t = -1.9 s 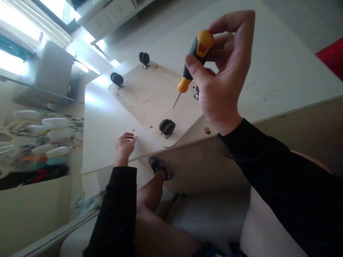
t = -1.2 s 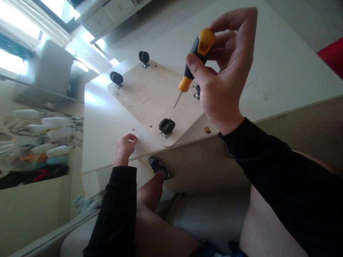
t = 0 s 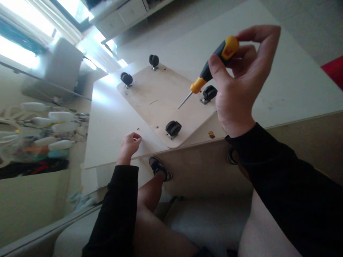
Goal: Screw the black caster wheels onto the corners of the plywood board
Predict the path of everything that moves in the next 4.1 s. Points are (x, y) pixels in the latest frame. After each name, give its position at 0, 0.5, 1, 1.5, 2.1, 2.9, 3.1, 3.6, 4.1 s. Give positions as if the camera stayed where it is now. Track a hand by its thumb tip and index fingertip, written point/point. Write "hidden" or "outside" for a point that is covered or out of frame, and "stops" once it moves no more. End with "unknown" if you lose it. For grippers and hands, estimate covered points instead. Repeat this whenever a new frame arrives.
yellow and black screwdriver: (208, 72) (201, 84) (188, 92) (186, 92) (184, 89) (162, 112) (161, 114) (162, 119) (150, 118)
small metal screw: (141, 138) (145, 128) (153, 122) (153, 122) (154, 123) (145, 146) (146, 147) (148, 146) (139, 150)
left hand: (141, 139)/(140, 140) (145, 128)/(142, 128) (153, 125)/(149, 126) (154, 124)/(151, 124) (154, 125)/(152, 124) (158, 134)/(162, 135) (159, 134)/(164, 135) (160, 135)/(166, 131) (164, 134)/(169, 121)
right hand: (212, 64)/(237, 43) (221, 58)/(235, 63) (199, 70)/(216, 71) (197, 71)/(215, 71) (189, 75)/(210, 63) (162, 117)/(173, 75) (163, 120)/(170, 81) (160, 129)/(168, 93) (155, 113)/(156, 89)

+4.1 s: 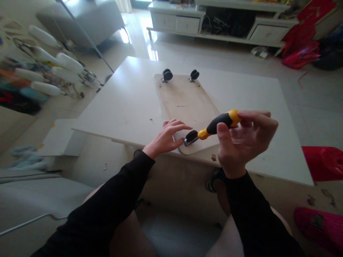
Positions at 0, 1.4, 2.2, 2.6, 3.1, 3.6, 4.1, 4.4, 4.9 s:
yellow and black screwdriver: (212, 128) (211, 128) (211, 129) (209, 129) (209, 128) (208, 130) (206, 129) (206, 129) (242, 114)
left hand: (183, 139)/(192, 130) (183, 139)/(194, 133) (183, 139)/(194, 133) (183, 139)/(195, 133) (183, 139)/(195, 133) (182, 140)/(194, 133) (182, 140)/(194, 133) (182, 140)/(194, 133) (161, 120)/(167, 111)
right hand: (217, 126)/(237, 115) (212, 127)/(235, 111) (215, 128)/(238, 118) (217, 130)/(234, 119) (216, 130)/(230, 113) (204, 132)/(230, 115) (212, 131)/(228, 113) (211, 132)/(230, 115) (264, 113)/(288, 107)

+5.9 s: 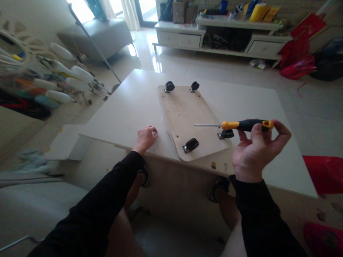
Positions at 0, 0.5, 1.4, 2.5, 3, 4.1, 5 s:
yellow and black screwdriver: (236, 125) (235, 125) (227, 125) (219, 128) (219, 128) (230, 127) (210, 134)
small metal screw: hidden (154, 135) (169, 130) (176, 134) (176, 137) (179, 140) (150, 154)
left hand: (156, 134)/(157, 133) (153, 136)/(155, 135) (171, 132)/(169, 129) (179, 135)/(178, 130) (178, 138)/(179, 133) (184, 149)/(186, 135) (185, 154)/(196, 138)
right hand: (255, 125)/(273, 123) (253, 125)/(272, 124) (245, 124)/(261, 122) (236, 124)/(251, 122) (237, 123)/(252, 121) (246, 123)/(269, 114) (215, 133)/(236, 117)

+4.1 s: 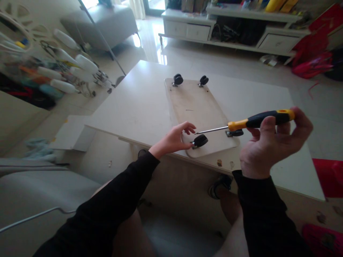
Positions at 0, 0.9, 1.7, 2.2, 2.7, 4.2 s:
yellow and black screwdriver: (245, 124) (228, 129) (218, 127) (216, 128) (214, 130) (211, 126)
small metal screw: (196, 133) (193, 142) (190, 142) (190, 142) (188, 144) hidden
left hand: (192, 145)/(195, 131) (192, 150)/(205, 134) (193, 150)/(204, 134) (192, 151)/(203, 134) (195, 154)/(204, 135) (195, 154)/(204, 135)
right hand: (265, 119)/(292, 111) (235, 128)/(260, 112) (221, 124)/(243, 108) (215, 126)/(239, 115) (219, 125)/(239, 119) (224, 128)/(233, 110)

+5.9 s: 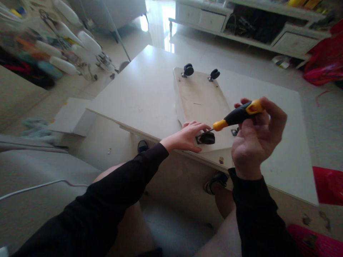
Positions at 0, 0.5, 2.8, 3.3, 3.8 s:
left hand: (200, 149)/(211, 132) (200, 150)/(210, 132) (183, 160)/(184, 159) (188, 159)/(188, 160) (199, 161)/(195, 162)

